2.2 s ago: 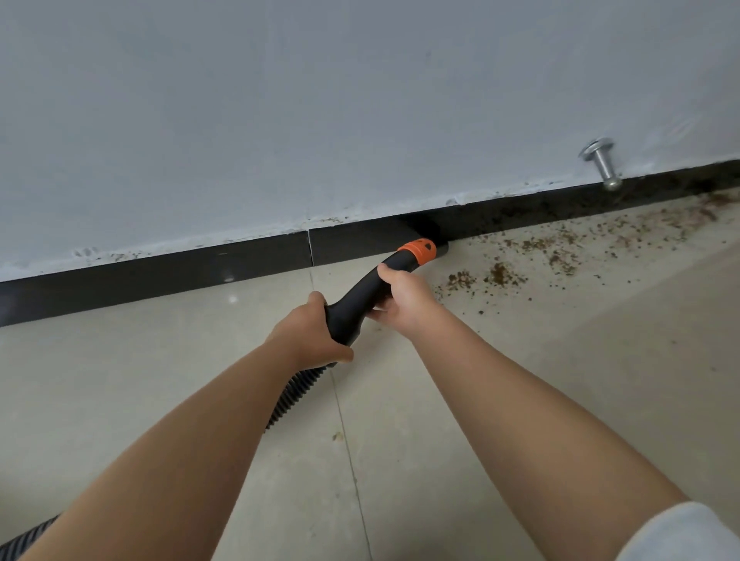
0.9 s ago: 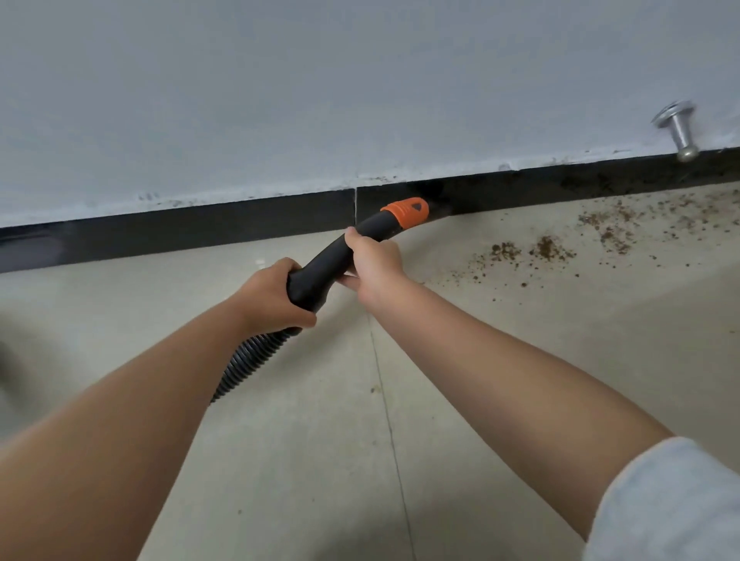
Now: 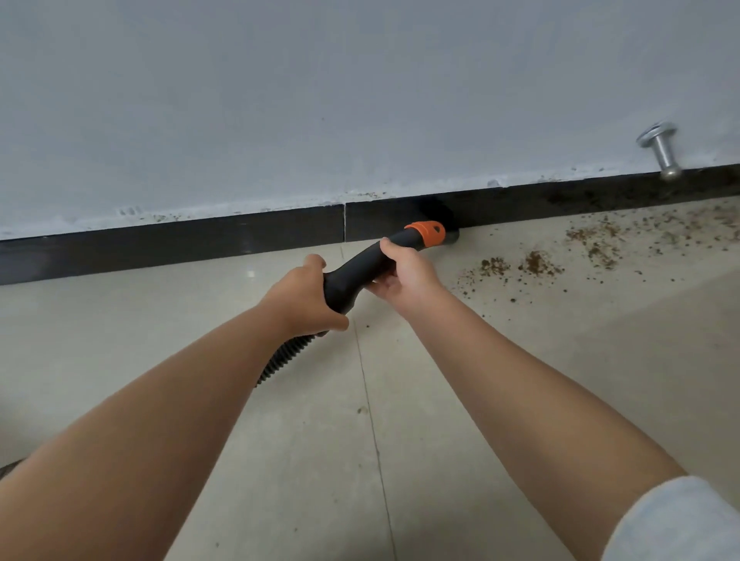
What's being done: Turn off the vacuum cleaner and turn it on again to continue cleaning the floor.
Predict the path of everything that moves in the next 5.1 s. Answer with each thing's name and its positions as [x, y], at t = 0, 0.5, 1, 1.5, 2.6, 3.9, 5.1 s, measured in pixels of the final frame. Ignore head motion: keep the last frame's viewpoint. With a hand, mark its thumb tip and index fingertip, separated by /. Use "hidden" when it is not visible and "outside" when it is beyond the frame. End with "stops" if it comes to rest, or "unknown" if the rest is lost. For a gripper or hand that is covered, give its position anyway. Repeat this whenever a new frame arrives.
black vacuum hose handle with orange collar: [372, 263] [445, 259] [338, 280] [222, 347] [425, 297] [392, 270] [519, 268]
left hand: [343, 319]/[327, 271] [424, 312]/[404, 286] [292, 357]/[292, 323] [101, 435]/[140, 382] [389, 366]/[377, 337] [352, 344]/[347, 318] [491, 332]/[473, 306]
right hand: [372, 245]/[377, 254] [450, 239]/[451, 250] [328, 269]/[341, 272] [183, 349]/[216, 341] [425, 281]/[423, 286] [386, 257]/[395, 266] [516, 254]/[515, 260]

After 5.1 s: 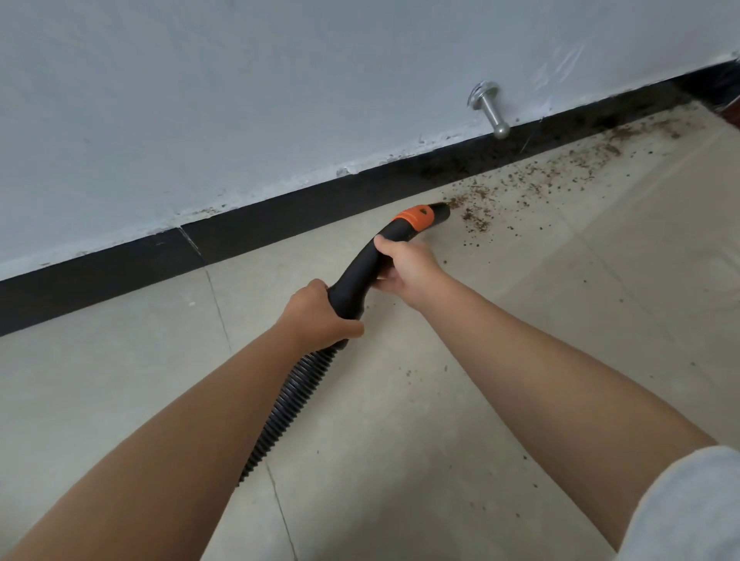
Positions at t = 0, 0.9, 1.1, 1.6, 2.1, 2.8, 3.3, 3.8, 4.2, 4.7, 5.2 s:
black vacuum hose handle with orange collar: [375, 254] [148, 373] [194, 346] [349, 292] [386, 277] [152, 395] [270, 346] [361, 275] [381, 245] [394, 248] [413, 235]
left hand: [356, 328]/[337, 304] [64, 483]/[73, 432] [125, 440]/[126, 396] [316, 366]/[298, 335] [368, 348]/[345, 317] [53, 509]/[77, 449] [217, 434]/[215, 393] [345, 341]/[322, 319] [378, 313]/[351, 295] [397, 317]/[371, 297] [425, 297]/[397, 283]
right hand: [369, 241]/[377, 246] [125, 373]/[159, 362] [184, 342]/[206, 336] [352, 282]/[357, 285] [387, 261]/[389, 263] [135, 391]/[158, 385] [273, 326]/[279, 332] [368, 249]/[374, 263] [386, 218]/[386, 230] [388, 232]/[394, 244] [406, 217]/[408, 229]

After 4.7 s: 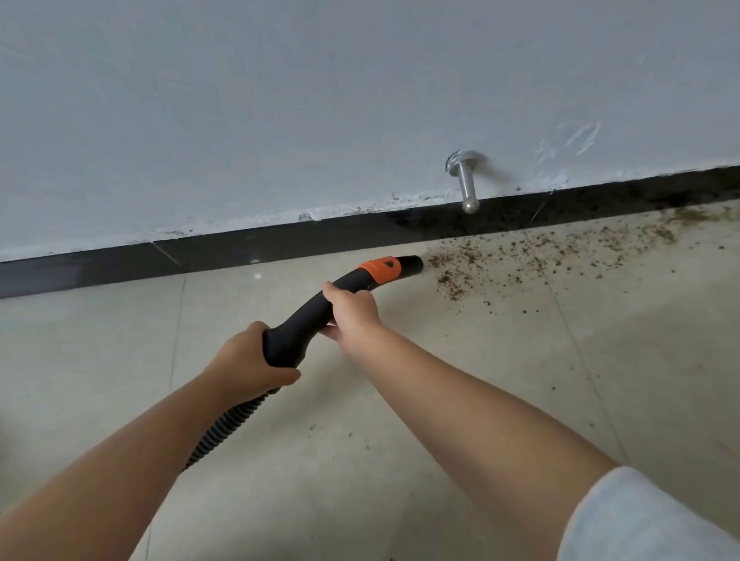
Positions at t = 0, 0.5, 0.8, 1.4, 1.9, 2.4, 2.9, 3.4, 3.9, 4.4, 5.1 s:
black vacuum hose handle with orange collar: [325, 304] [353, 294] [358, 288] [317, 298] [330, 291] [267, 326] [336, 331] [336, 347] [401, 339] [320, 334] [276, 317]
left hand: [296, 376]/[280, 349] [337, 361]/[315, 340] [339, 347]/[318, 327] [292, 363]/[278, 338] [308, 351]/[290, 327] [231, 398]/[224, 367] [290, 397]/[288, 364] [278, 411]/[282, 376] [366, 404]/[352, 371] [283, 401]/[274, 366] [243, 395]/[222, 363]
right hand: [321, 288]/[342, 296] [351, 274]/[364, 282] [354, 267]/[373, 275] [313, 280]/[335, 284] [328, 272]/[343, 275] [262, 312]/[286, 313] [333, 312]/[350, 320] [333, 332]/[346, 335] [404, 319]/[406, 321] [322, 314]/[338, 318] [262, 294]/[297, 298]

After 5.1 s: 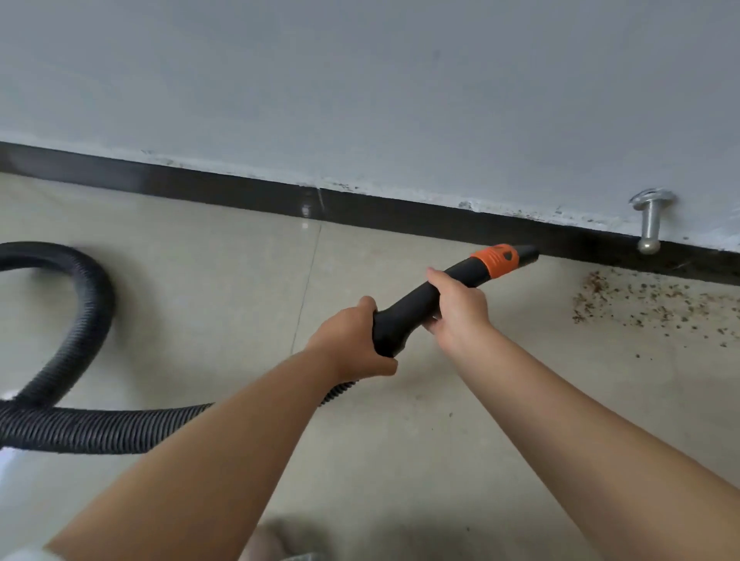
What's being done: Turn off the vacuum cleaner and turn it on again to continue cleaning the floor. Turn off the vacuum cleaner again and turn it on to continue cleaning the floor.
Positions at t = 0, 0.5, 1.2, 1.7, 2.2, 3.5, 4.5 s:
black vacuum hose handle with orange collar: [430, 295] [88, 288] hidden hidden hidden hidden hidden
left hand: [391, 357]/[374, 323] outside unknown
right hand: [422, 270]/[441, 280] outside/[150, 267] unknown

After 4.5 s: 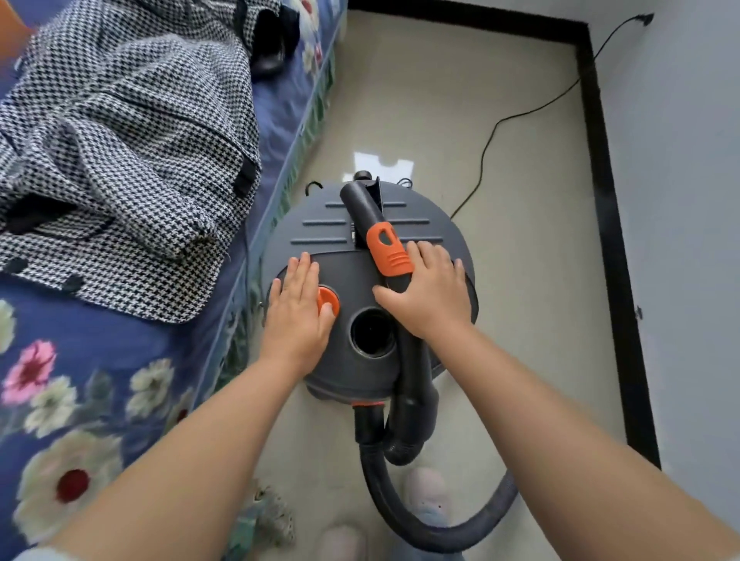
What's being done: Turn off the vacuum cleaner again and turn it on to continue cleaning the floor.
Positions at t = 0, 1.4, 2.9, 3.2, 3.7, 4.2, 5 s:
black vacuum hose handle with orange collar: [406, 307] outside outside outside outside outside outside
gray canister vacuum cleaner: [370, 291] [365, 449] [359, 388] [371, 349] [360, 348] stops
orange vacuum power knob: [325, 303] outside outside [283, 479] [284, 463] [281, 460] hidden
left hand: [326, 302]/[311, 255] outside outside/[259, 531] [286, 511]/[282, 441] [285, 498]/[254, 480] [274, 499]/[254, 462] outside
right hand: [376, 282]/[408, 237] outside outside outside outside outside outside

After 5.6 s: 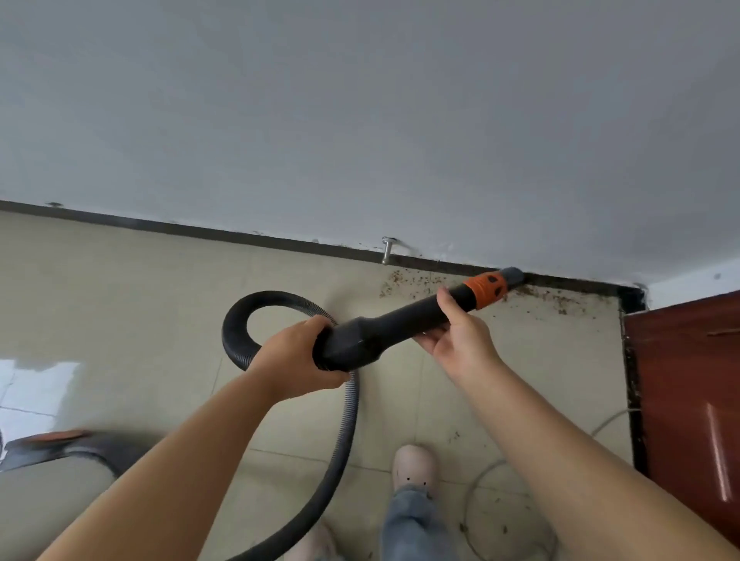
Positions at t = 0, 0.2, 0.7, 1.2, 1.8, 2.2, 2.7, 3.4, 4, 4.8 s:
black vacuum hose handle with orange collar: [419, 317] [408, 358] [367, 358] [353, 334] [343, 331] [350, 328] [355, 327] [357, 328] [357, 321] [357, 313]
left hand: [349, 371]/[338, 338] [343, 412]/[335, 377] [343, 399]/[333, 380] [337, 365]/[331, 352] [334, 360]/[324, 348] [340, 356]/[328, 344] [341, 352]/[329, 340] [343, 352]/[331, 342] [346, 348]/[335, 340] [351, 339]/[339, 331]
right hand: [429, 297]/[426, 304] [414, 338]/[418, 349] [365, 343]/[372, 347] [347, 324]/[355, 324] [343, 317]/[348, 319] [349, 315]/[356, 316] [355, 315]/[361, 318] [367, 323]/[367, 312] [362, 303]/[368, 309] [358, 298]/[372, 299]

